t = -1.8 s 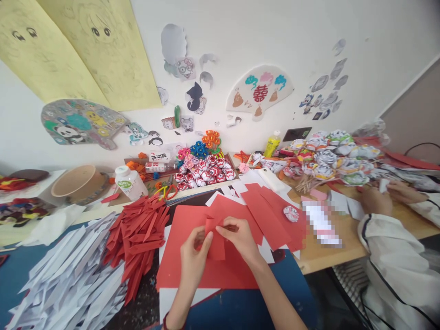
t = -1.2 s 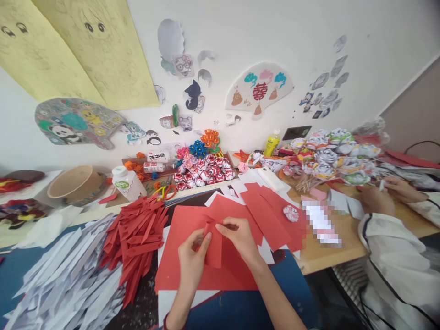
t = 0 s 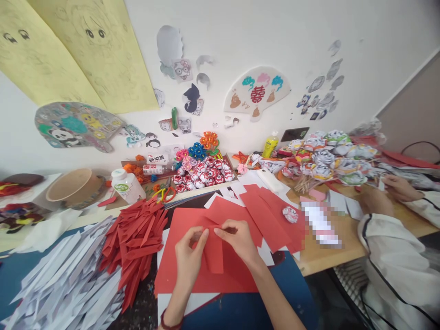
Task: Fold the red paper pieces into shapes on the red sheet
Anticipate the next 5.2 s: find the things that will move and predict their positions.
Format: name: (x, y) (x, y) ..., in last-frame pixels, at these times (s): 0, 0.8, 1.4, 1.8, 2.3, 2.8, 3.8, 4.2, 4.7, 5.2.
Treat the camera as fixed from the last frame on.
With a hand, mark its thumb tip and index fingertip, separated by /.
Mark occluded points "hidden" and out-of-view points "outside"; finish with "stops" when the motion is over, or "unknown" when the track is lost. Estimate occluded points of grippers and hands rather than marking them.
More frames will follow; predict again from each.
small red paper piece: (214, 250) (213, 253) (210, 242) (207, 213) (212, 209) (210, 209) (212, 211) (214, 210) (211, 211) (211, 222)
left hand: (209, 233)/(207, 234) (202, 231)/(199, 245) (201, 225)/(200, 235) (202, 207)/(203, 214) (207, 214)/(208, 220) (205, 214)/(205, 224) (214, 223)/(206, 205) (208, 218)/(205, 206) (195, 215)/(197, 217) (200, 215)/(200, 216)
right hand: (215, 229)/(220, 235) (213, 231)/(217, 240) (210, 222)/(215, 230) (208, 198)/(211, 204) (216, 196)/(217, 201) (218, 201)/(211, 196) (210, 214)/(207, 196) (213, 209)/(207, 200) (212, 210)/(210, 203) (212, 214)/(212, 213)

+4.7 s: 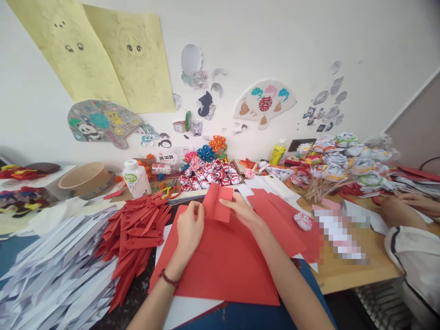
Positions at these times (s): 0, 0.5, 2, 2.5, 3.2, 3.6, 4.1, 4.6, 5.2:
small red paper piece: (218, 204) (217, 216) (235, 247) (236, 247) (235, 240) (215, 221) (214, 225) (222, 209) (216, 209)
left hand: (201, 206)/(203, 210) (206, 207)/(206, 209) (221, 243)/(226, 231) (220, 241)/(221, 237) (227, 227)/(226, 231) (213, 205)/(215, 210) (210, 212)/(210, 218) (207, 215)/(209, 219) (203, 204)/(204, 208)
right hand: (220, 199)/(217, 195) (219, 206)/(218, 207) (243, 230)/(239, 226) (244, 229)/(241, 226) (232, 216)/(228, 210) (214, 200)/(214, 202) (213, 205)/(214, 208) (228, 192)/(230, 194) (223, 195)/(225, 199)

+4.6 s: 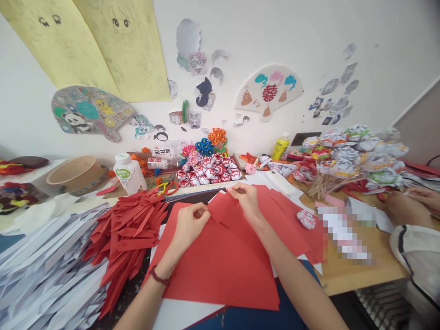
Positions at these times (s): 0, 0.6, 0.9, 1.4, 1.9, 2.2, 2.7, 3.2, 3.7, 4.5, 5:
small red paper piece: (221, 207) (215, 207) (211, 224) (220, 230) (209, 218) (196, 205) (214, 204) (212, 209) (217, 232) (215, 239) (215, 239)
left hand: (206, 214)/(207, 219) (201, 202)/(203, 207) (202, 208)/(200, 216) (209, 211)/(207, 221) (198, 204)/(198, 210) (182, 197)/(183, 200) (205, 207)/(201, 193) (203, 204)/(207, 202) (211, 211)/(210, 213) (212, 214)/(211, 217) (213, 216)/(213, 219)
right hand: (228, 189)/(231, 191) (223, 193)/(225, 197) (214, 216)/(213, 218) (219, 217)/(224, 223) (227, 213)/(230, 219) (225, 208)/(228, 216) (219, 200)/(224, 209) (221, 197)/(220, 200) (216, 210)/(214, 210) (215, 216)/(213, 219) (214, 217)/(214, 222)

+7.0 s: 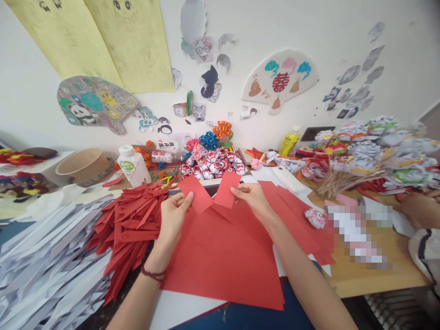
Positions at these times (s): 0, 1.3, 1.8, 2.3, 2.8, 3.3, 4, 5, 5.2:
small red paper piece: (196, 193) (204, 204) (202, 222) (200, 229) (197, 239) stops
larger red paper rectangle: (237, 214) (237, 214) (237, 206) (226, 203) (208, 195) (223, 197) (217, 202) (210, 205) (210, 206)
left hand: (197, 194)/(192, 206) (202, 201)/(196, 208) (201, 217)/(194, 221) (217, 201)/(216, 199) (197, 194)/(192, 191) (200, 209)/(216, 193) (209, 199)/(202, 182) (206, 199)/(203, 193) (206, 199)/(203, 193)
right hand: (231, 189)/(230, 194) (218, 206)/(221, 201) (230, 202)/(227, 203) (217, 202)/(213, 202) (226, 192)/(226, 186) (235, 183)/(225, 184) (227, 194)/(223, 196) (225, 198)/(221, 202) (225, 199)/(220, 201)

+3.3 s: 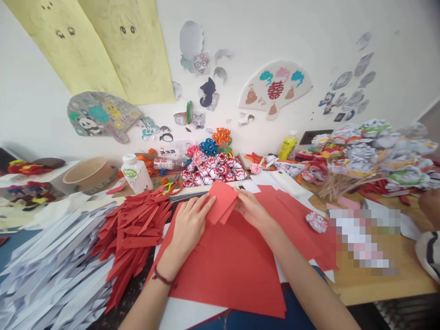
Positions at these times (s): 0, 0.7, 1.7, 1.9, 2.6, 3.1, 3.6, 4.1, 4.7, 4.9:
larger red paper rectangle: (221, 202) (216, 207) (208, 210) (208, 211) (211, 213) (211, 215) (211, 221) (214, 213) (217, 206) (217, 204)
left hand: (200, 214)/(216, 198) (208, 204)/(202, 188) (206, 204)/(202, 199) (206, 204)/(202, 198) (203, 203)/(201, 207) (199, 201)/(198, 203) (194, 198)/(190, 211) (202, 204)/(196, 217) (206, 208)/(202, 218) (205, 206)/(204, 214)
right hand: (233, 188)/(224, 189) (225, 199)/(222, 201) (223, 202)/(220, 207) (223, 204)/(219, 206) (224, 203)/(225, 208) (223, 205)/(227, 211) (222, 208)/(228, 215) (225, 203)/(230, 208) (230, 197)/(231, 200) (231, 195)/(232, 198)

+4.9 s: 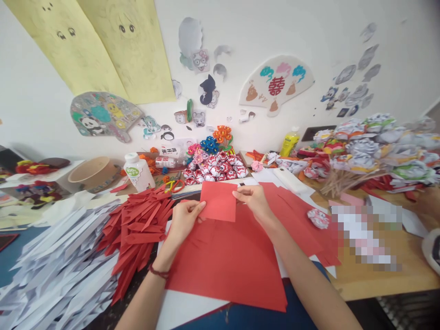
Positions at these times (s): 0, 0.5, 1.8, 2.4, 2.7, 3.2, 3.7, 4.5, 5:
larger red paper rectangle: (218, 201) (213, 204) (230, 227) (214, 227) (216, 236) (201, 216) (209, 213) (221, 213) (217, 212)
left hand: (206, 203)/(205, 211) (194, 200)/(197, 204) (209, 216)/(206, 222) (209, 204)/(203, 216) (213, 207)/(206, 220) (191, 195)/(191, 204) (198, 198)/(198, 195) (199, 201)/(201, 196) (198, 197)/(204, 193)
right hand: (233, 192)/(234, 195) (228, 203)/(228, 206) (226, 203)/(226, 208) (222, 208)/(222, 211) (220, 211)/(222, 219) (230, 210)/(233, 217) (221, 204)/(227, 213) (226, 197)/(233, 206) (224, 197)/(222, 199)

